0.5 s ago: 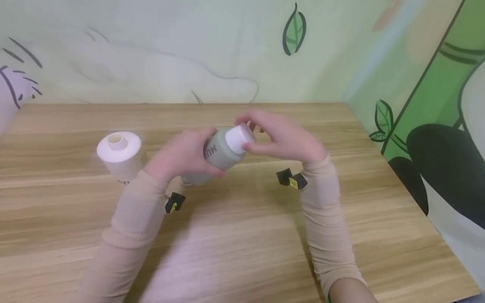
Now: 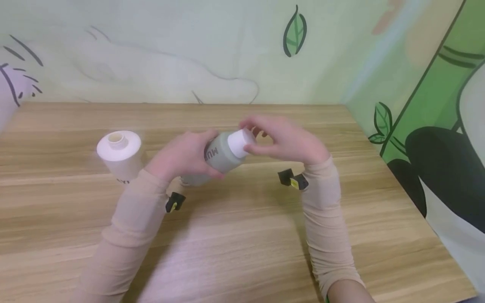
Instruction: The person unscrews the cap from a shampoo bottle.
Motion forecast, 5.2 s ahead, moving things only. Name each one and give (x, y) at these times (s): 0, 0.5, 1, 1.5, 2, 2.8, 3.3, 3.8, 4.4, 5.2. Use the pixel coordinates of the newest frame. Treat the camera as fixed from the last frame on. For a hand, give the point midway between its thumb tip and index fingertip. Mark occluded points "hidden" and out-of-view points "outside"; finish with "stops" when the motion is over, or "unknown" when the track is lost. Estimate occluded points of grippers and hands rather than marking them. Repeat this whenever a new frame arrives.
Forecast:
right hand: (240, 141) (238, 136) (240, 140) (241, 127) (242, 138) (240, 135) (239, 138) (242, 131) (240, 138) (234, 138)

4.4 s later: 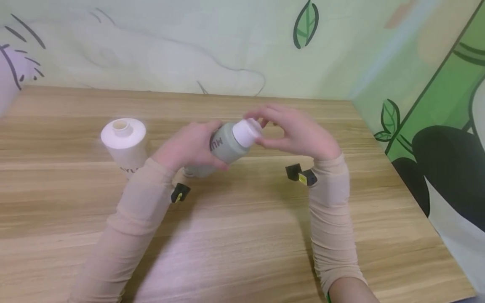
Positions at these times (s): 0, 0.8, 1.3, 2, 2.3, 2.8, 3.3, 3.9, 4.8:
gray-green shampoo bottle: (219, 148) (219, 148) (220, 148) (236, 143) (249, 141) (274, 135) (283, 142) (285, 146) (281, 143)
white bottle cap: (247, 132) (247, 132) (250, 134) (282, 123) (302, 122) (316, 128) (309, 142) (305, 151) (306, 153)
left hand: (227, 149) (227, 149) (227, 150) (241, 144) (253, 141) (277, 134) (283, 140) (284, 143) (280, 140)
right hand: (247, 131) (241, 131) (243, 138) (271, 127) (290, 126) (306, 133) (301, 145) (297, 152) (296, 150)

